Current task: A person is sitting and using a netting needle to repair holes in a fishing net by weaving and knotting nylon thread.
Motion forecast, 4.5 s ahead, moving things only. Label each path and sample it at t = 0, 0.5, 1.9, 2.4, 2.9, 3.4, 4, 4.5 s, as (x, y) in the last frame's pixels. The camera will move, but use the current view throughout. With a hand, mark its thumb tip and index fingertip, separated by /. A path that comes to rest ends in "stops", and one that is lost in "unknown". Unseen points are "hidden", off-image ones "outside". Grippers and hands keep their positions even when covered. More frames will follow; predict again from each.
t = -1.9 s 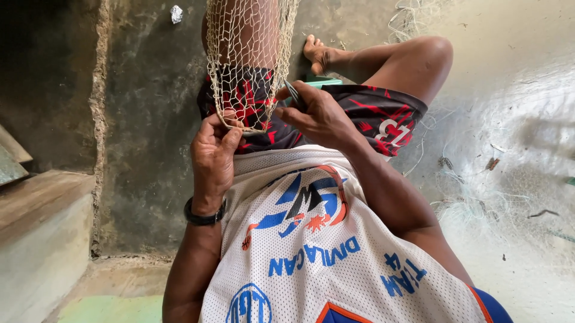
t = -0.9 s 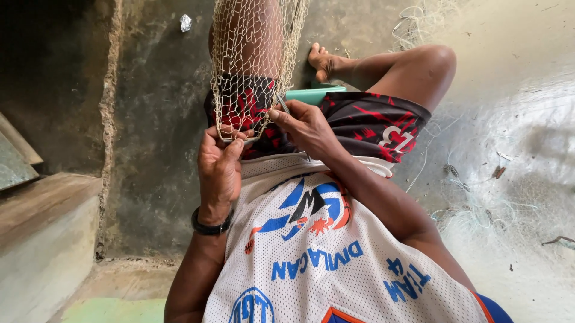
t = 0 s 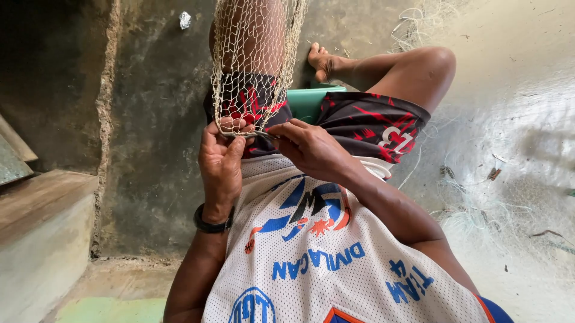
beige fishing net: (254, 65) (258, 67) (254, 70) (253, 73) (252, 76) (252, 74) (255, 71) (254, 69)
gray netting needle with nylon thread: (277, 139) (283, 120) (280, 121) (273, 139) (276, 134) (276, 138) (278, 132) (262, 142)
right hand: (274, 140)/(267, 132) (266, 130)/(264, 117) (265, 127)/(264, 114) (263, 138)/(256, 130) (264, 138)/(251, 131) (268, 138)/(250, 131) (271, 135)/(251, 127) (275, 153)/(250, 127)

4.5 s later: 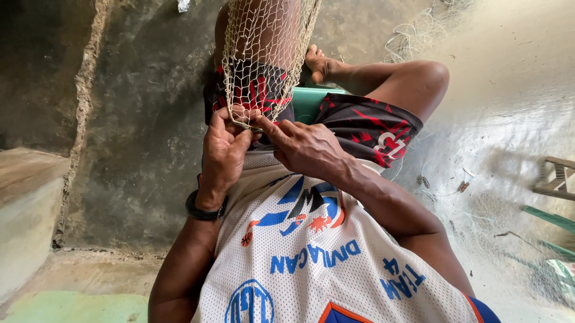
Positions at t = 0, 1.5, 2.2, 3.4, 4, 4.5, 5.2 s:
beige fishing net: (265, 57) (266, 55) (268, 56) (269, 49) (271, 42) stops
gray netting needle with nylon thread: (266, 133) (273, 142) (272, 142) (271, 137) (277, 135) (276, 137) (282, 135)
left hand: (251, 133)/(246, 110) (257, 128)/(250, 111) (256, 127)/(248, 109) (251, 118)/(245, 107) (258, 118)/(250, 106) (267, 119)/(256, 104) (260, 120)/(251, 105)
right hand: (277, 145)/(257, 116) (277, 145)/(269, 132) (277, 144)/(271, 133) (271, 142)/(273, 128) (268, 127)/(275, 115) (263, 105)/(263, 104) (294, 77)/(283, 74)

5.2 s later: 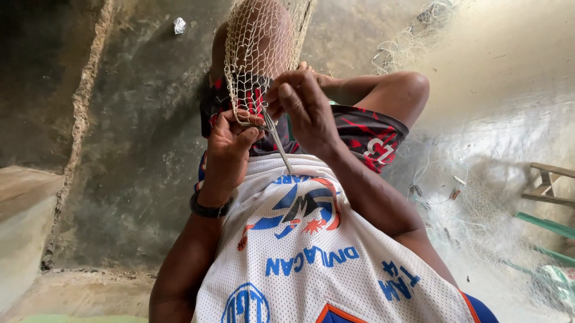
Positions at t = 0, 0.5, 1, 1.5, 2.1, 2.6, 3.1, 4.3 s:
gray netting needle with nylon thread: (277, 140) (281, 148) (279, 118) (302, 108) (285, 143) (283, 136) (284, 132) (277, 126)
right hand: (286, 86)/(276, 84) (283, 108)/(284, 103) (286, 91)/(283, 86) (307, 70)/(298, 70) (276, 132)/(275, 129) (262, 135)/(264, 131) (264, 132)/(264, 130) (258, 127)/(257, 132)

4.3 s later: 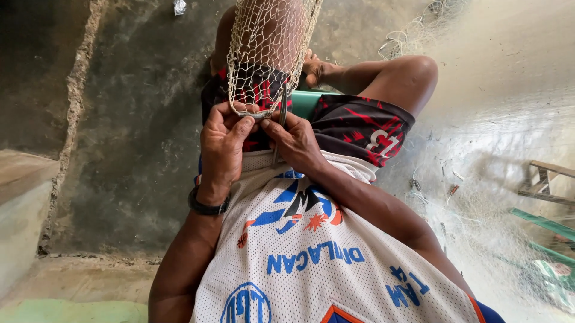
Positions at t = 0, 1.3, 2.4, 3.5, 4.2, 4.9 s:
beige fishing net: (269, 54) (270, 57) (270, 58) (274, 40) (273, 41) (273, 46)
gray netting needle with nylon thread: (282, 118) (286, 122) (284, 119) (290, 112) (291, 110) (290, 106)
left hand: (251, 117)/(242, 106) (255, 119)/(246, 108) (256, 118)/(248, 110) (266, 138)/(266, 131) (240, 148)/(243, 150) (187, 147)/(193, 147)
right hand: (262, 119)/(260, 124) (268, 122)/(267, 126) (268, 120)/(267, 124) (272, 115)/(271, 115) (274, 111)/(275, 111) (273, 108)/(274, 108)

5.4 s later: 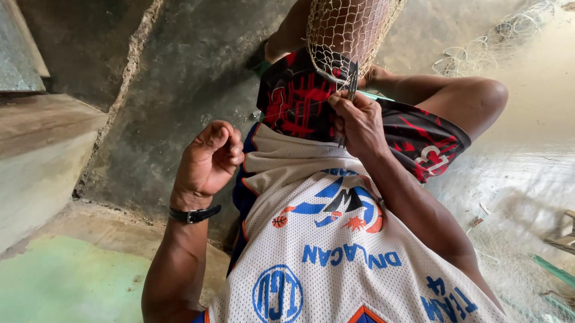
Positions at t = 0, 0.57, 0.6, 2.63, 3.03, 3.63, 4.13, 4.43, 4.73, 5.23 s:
beige fishing net: (349, 39) (349, 38) (348, 39) outside outside outside (365, 14) (360, 11) (365, 16) (363, 4)
gray netting needle with nylon thread: (349, 99) (373, 123) (377, 124) hidden outside (347, 78) (333, 78) (322, 68) (324, 69) (309, 53)
left hand: (225, 131)/(230, 132) (224, 144)/(227, 141) (224, 144)/(227, 140) (324, 52)/(322, 54) (303, 50)/(303, 56) (315, 62)/(316, 65) (330, 94)/(331, 96) (335, 100)/(327, 103) (340, 91)/(337, 90) (333, 91)/(332, 98)
right hand: (332, 99)/(332, 99) (368, 112)/(362, 102) (376, 114)/(368, 102) (156, 3)/outside outside (347, 89)/(348, 78) (344, 91)/(358, 60) (325, 74)/(323, 62) (356, 81)/(353, 68) (306, 54)/(308, 51)

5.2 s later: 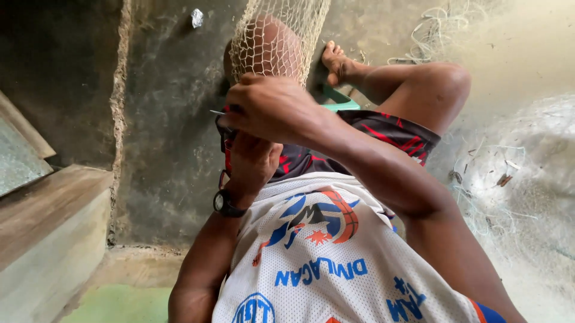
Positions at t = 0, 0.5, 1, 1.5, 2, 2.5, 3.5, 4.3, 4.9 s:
beige fishing net: (275, 47) (266, 56) (273, 58) (276, 60) (287, 30) (275, 42) (276, 77) (274, 65) (278, 64)
gray netting needle with nylon thread: (234, 113) (276, 72) (293, 86) (345, 153) (346, 170) (242, 254) (290, 169) (263, 131) (283, 116)
left hand: (274, 133)/(274, 141) (259, 133)/(264, 135) (269, 130)/(269, 129) (265, 128)/(267, 131) (263, 129)/(263, 134) (262, 148)/(262, 145) (265, 140)/(263, 139) (265, 138)/(263, 139) (288, 140)/(281, 138)
right hand: (231, 116)/(233, 111) (281, 87)/(259, 86) (278, 124)/(282, 127) (346, 165)/(335, 150) (352, 182)/(352, 185) (252, 257)/(259, 253) (290, 186)/(271, 176) (264, 140)/(269, 114) (281, 116)/(280, 107)

